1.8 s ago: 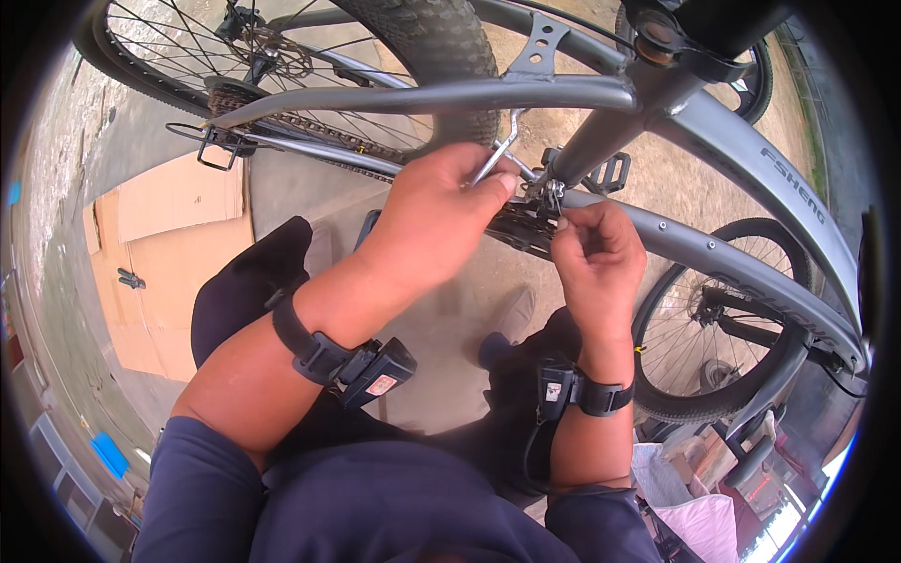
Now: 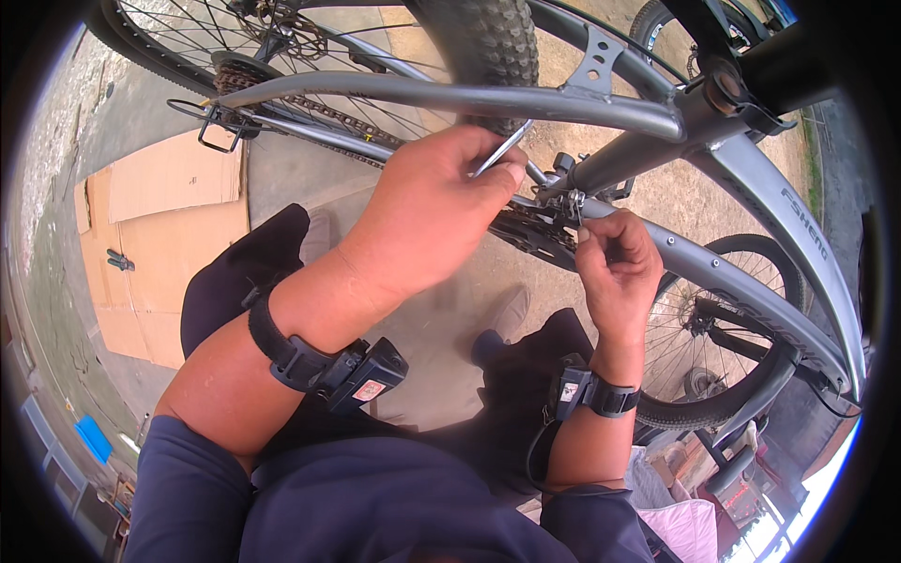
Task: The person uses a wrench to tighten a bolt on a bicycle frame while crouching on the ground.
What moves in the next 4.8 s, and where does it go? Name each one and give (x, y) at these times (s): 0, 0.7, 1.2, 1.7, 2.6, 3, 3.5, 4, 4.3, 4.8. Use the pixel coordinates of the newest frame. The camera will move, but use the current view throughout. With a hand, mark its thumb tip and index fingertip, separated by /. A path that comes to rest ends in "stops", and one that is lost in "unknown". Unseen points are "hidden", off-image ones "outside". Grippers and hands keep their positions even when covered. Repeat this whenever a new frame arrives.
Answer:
silver offset wrench: (500, 152) (501, 151) (502, 151) (501, 151) (500, 152) (502, 154) (524, 162) (484, 145) (499, 149) (513, 169)
left hand: (514, 170)/(516, 164) (514, 167)/(516, 162) (513, 168)/(515, 162) (514, 167)/(516, 165) (514, 166)/(515, 162) (516, 182)/(518, 168) (535, 195)/(532, 180) (503, 163)/(504, 151) (519, 164)/(521, 155) (520, 197)/(522, 190)

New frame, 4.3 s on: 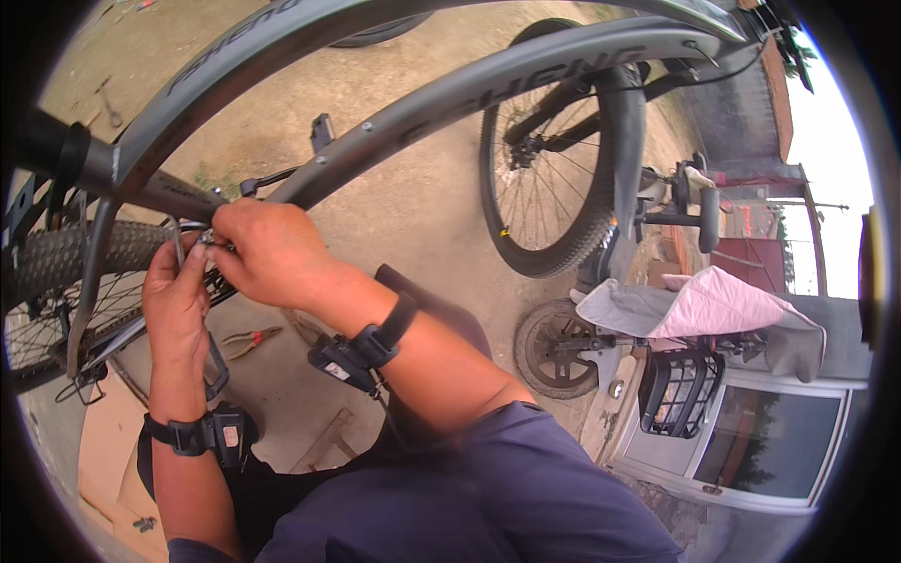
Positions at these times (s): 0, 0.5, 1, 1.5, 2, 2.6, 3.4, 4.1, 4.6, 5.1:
silver offset wrench: (180, 251) (201, 250) (224, 245) (223, 247) (218, 250) (186, 288) (166, 351) (209, 339) (299, 304) (384, 276)
black bicycle pedal on chainring crank: (213, 369) (213, 369) (213, 369) (213, 369) (213, 369) (248, 362) (217, 326) (240, 325) (322, 297) (407, 270)
left hand: (199, 243)/(199, 234) (219, 262)/(220, 253) (237, 278)/(235, 263) (232, 278)/(233, 261) (217, 280)/(212, 265) (190, 298)/(176, 296) (189, 358)/(191, 355) (218, 346)/(211, 346) (304, 317)/(297, 314) (392, 283)/(386, 285)
right hand: (221, 252)/(232, 240) (234, 239)/(246, 231) (238, 233)/(250, 225) (237, 234)/(249, 226) (239, 233)/(253, 227) (241, 234)/(252, 228) (233, 221)/(245, 211) (231, 228)/(243, 218) (236, 234)/(245, 225) (236, 234)/(244, 224)

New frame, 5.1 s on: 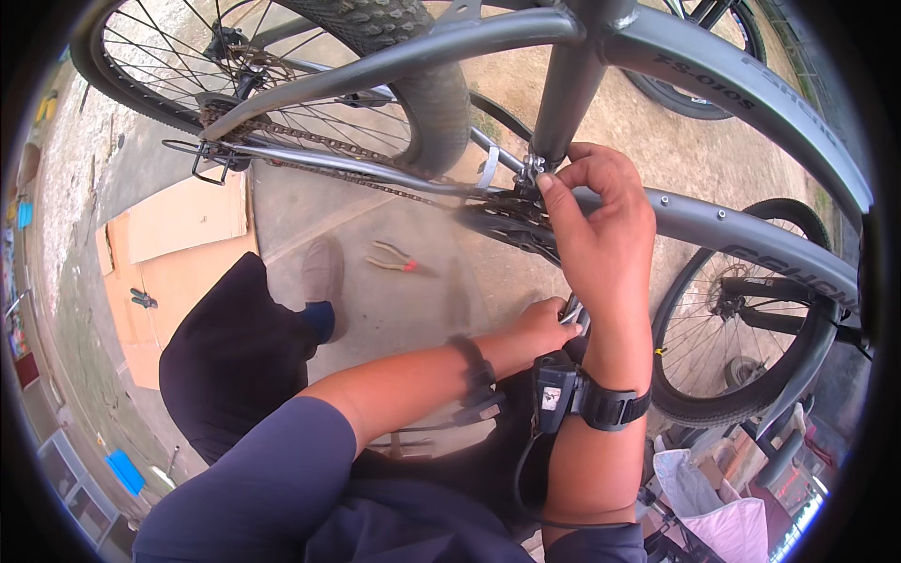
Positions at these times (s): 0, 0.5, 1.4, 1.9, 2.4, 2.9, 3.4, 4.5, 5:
silver offset wrench: (572, 312) (576, 307) (591, 289) (597, 281) (549, 279) (403, 237) (459, 272) (534, 261) (516, 193)
black bicycle pedal on chainring crank: (577, 318) hidden hidden hidden (588, 310) (397, 232) (424, 257) (408, 262) (408, 262)
left hand: (576, 325)/(564, 320) (621, 348)/(627, 335) (590, 323)/(598, 313) (594, 328)/(595, 301) (563, 318)/(561, 281) (398, 259)/(383, 239) (444, 289)/(442, 274) (517, 281)/(517, 255) (511, 207)/(498, 210)
right hand: (552, 184)/(564, 183) (552, 175)/(567, 176) (553, 161)/(569, 165) (560, 158)/(577, 161) (554, 160)/(571, 152) (560, 167)/(574, 167) (557, 177)/(574, 178) (572, 185)/(577, 192) (560, 196)/(570, 202)

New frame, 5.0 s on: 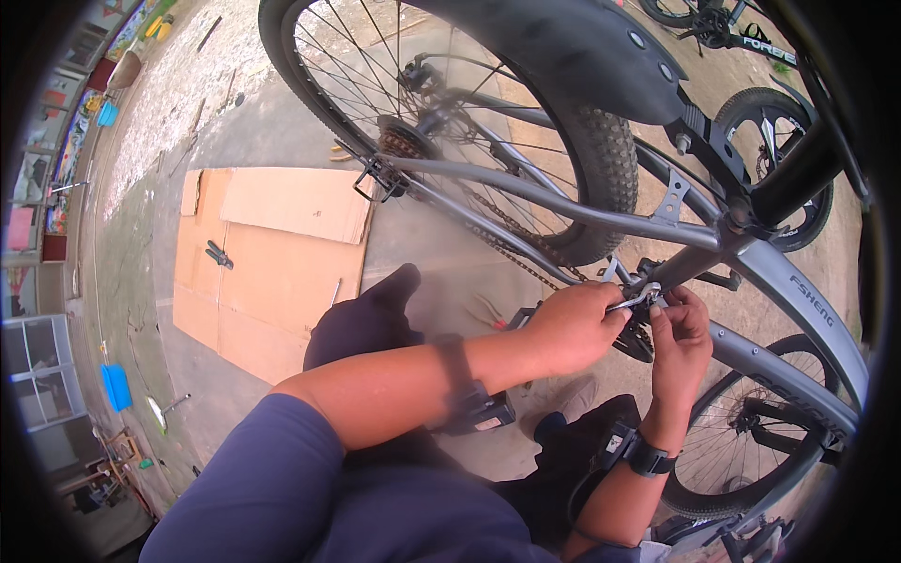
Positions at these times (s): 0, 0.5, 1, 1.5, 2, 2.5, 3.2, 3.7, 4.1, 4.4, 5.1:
silver offset wrench: (628, 303) (616, 272) (626, 269) (630, 271) (633, 271) (633, 273) (616, 258) (608, 262) (610, 261) (622, 264) (608, 247)
left hand: (624, 313)/(611, 311) (623, 290)/(615, 287) (628, 285)/(625, 288) (637, 291)/(639, 288) (642, 291)/(644, 288) (640, 292)/(643, 289) (628, 278)/(628, 277) (621, 273)/(614, 281) (620, 278)/(618, 275) (641, 278)/(634, 278) (623, 263)/(618, 250)
right hand: (654, 311)/(658, 317) (650, 311)/(654, 314) (647, 313)/(654, 316) (646, 310)/(653, 316) (643, 314)/(644, 320) (645, 316)/(648, 323) (648, 313)/(649, 319) (647, 311)/(648, 318) (629, 313)/(631, 320) (616, 310)/(620, 308) (547, 358)/(570, 337)

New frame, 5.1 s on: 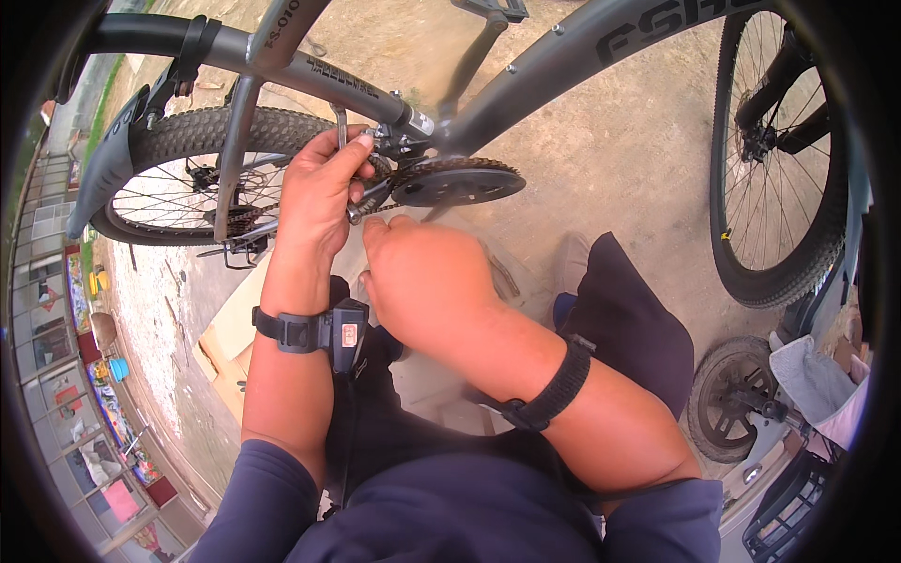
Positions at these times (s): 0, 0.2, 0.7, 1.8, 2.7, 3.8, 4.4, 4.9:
silver offset wrench: (343, 144) (340, 144) (335, 142) (337, 141) (349, 148) (351, 150) (345, 156) (362, 141)
left hand: (367, 138)/(368, 132) (366, 143)/(363, 134) (364, 144)/(357, 132) (363, 146)/(359, 134) (376, 145)/(374, 132) (378, 147)/(368, 134) (372, 152)/(369, 144) (368, 156)/(381, 143)
right hand: (377, 272)/(388, 236) (385, 292)/(388, 270) (399, 299)/(391, 281) (392, 299)/(387, 291) (420, 284)/(412, 270) (402, 201)/(418, 193) (379, 170)/(392, 182) (385, 173)/(400, 188)

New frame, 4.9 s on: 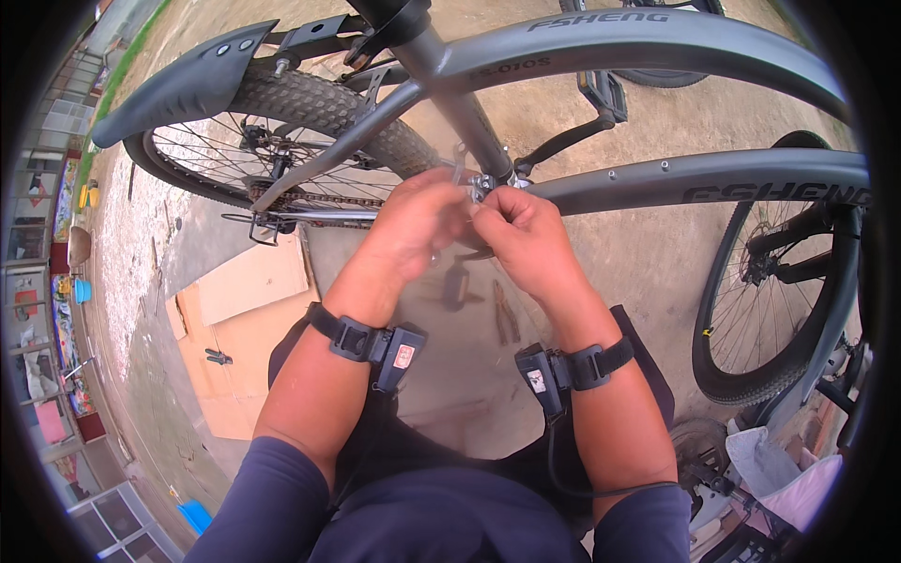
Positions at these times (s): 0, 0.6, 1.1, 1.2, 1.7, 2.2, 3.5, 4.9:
silver offset wrench: (456, 172) (471, 167) (480, 168) (481, 167) (478, 167) (472, 166) (472, 196) (480, 209)
left hand: (460, 188)/(472, 179) (470, 189)/(486, 179) (474, 193)/(499, 177) (475, 193)/(500, 177) (475, 192)/(498, 178) (474, 189)/(489, 188) (491, 209)/(481, 222) (494, 224)/(474, 233)
right hand: (474, 211)/(482, 229) (481, 205)/(491, 226) (489, 228)/(497, 242) (492, 233)/(501, 241) (499, 236)/(507, 238) (496, 235)/(504, 237) (504, 217)/(517, 192) (507, 209)/(502, 193)

